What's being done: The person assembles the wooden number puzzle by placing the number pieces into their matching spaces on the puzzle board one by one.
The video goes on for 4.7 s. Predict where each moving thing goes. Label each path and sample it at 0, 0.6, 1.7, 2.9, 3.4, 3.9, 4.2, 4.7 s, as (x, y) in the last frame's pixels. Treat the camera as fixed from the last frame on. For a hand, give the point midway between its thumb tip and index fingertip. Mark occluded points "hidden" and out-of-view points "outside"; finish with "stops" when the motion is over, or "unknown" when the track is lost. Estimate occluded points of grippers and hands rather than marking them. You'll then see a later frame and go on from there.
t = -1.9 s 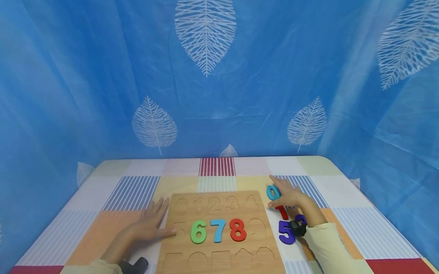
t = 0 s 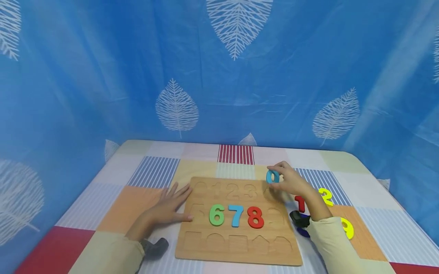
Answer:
light blue number 0 piece: (272, 177) (222, 177) (198, 188) (201, 191) stops
right hand: (270, 177) (220, 177) (195, 193) (219, 184) (263, 190) (296, 200) (302, 205) (303, 205)

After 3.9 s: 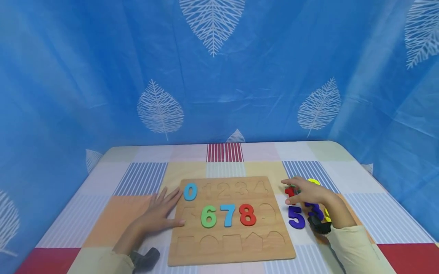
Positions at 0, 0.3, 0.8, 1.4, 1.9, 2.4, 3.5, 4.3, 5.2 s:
red number 1 piece: (290, 194) (290, 195) (291, 196) (291, 195) (287, 190) (272, 187) (210, 181) (206, 188) (207, 190)
right hand: (284, 193) (291, 198) (292, 197) (292, 197) (287, 192) (272, 188) (211, 181) (206, 189) (206, 193)

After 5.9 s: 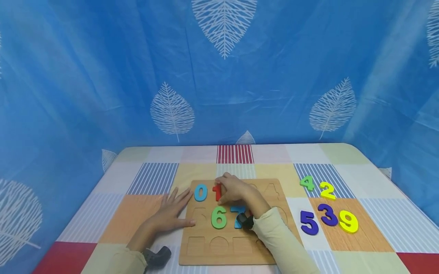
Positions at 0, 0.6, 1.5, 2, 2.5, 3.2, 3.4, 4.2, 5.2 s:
yellow number 2 piece: (327, 190) (327, 190) (327, 190) (329, 190) (328, 190) (293, 183) (278, 181) (238, 184) (234, 191)
right hand: (218, 194) (236, 189) (316, 184) (330, 192) (330, 194) (295, 185) (281, 183) (241, 186) (236, 194)

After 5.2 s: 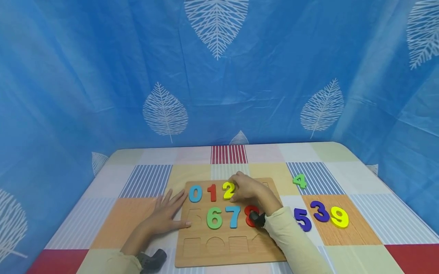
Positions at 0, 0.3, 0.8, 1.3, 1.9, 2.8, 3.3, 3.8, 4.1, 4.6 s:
purple number 3 piece: (320, 211) (320, 211) (320, 211) (320, 210) (321, 209) (261, 187) (249, 190) stops
right hand: (231, 193) (230, 194) (240, 190) (275, 193) (315, 213) (258, 190) (246, 193) (244, 192) (257, 191) (302, 208)

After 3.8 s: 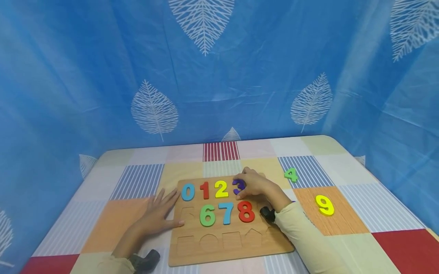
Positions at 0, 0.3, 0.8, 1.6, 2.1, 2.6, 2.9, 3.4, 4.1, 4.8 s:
green number 4 piece: (291, 175) (291, 175) (291, 175) (288, 175) (259, 183) stops
yellow number 9 piece: (324, 205) (324, 205) (324, 205) (324, 205) (324, 205) (324, 205) (324, 205) (325, 203) (273, 202) (266, 207)
right hand: (236, 189) (249, 187) (293, 202) (286, 177) (259, 185) (301, 195) (272, 194) (314, 207) (269, 206) (268, 209)

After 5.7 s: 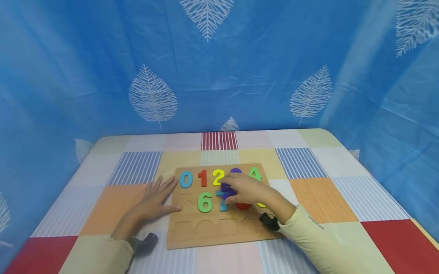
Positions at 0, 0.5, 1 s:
purple number 5 piece: (228, 191) (182, 204) (184, 205)
right hand: (223, 193) (180, 209) (188, 202)

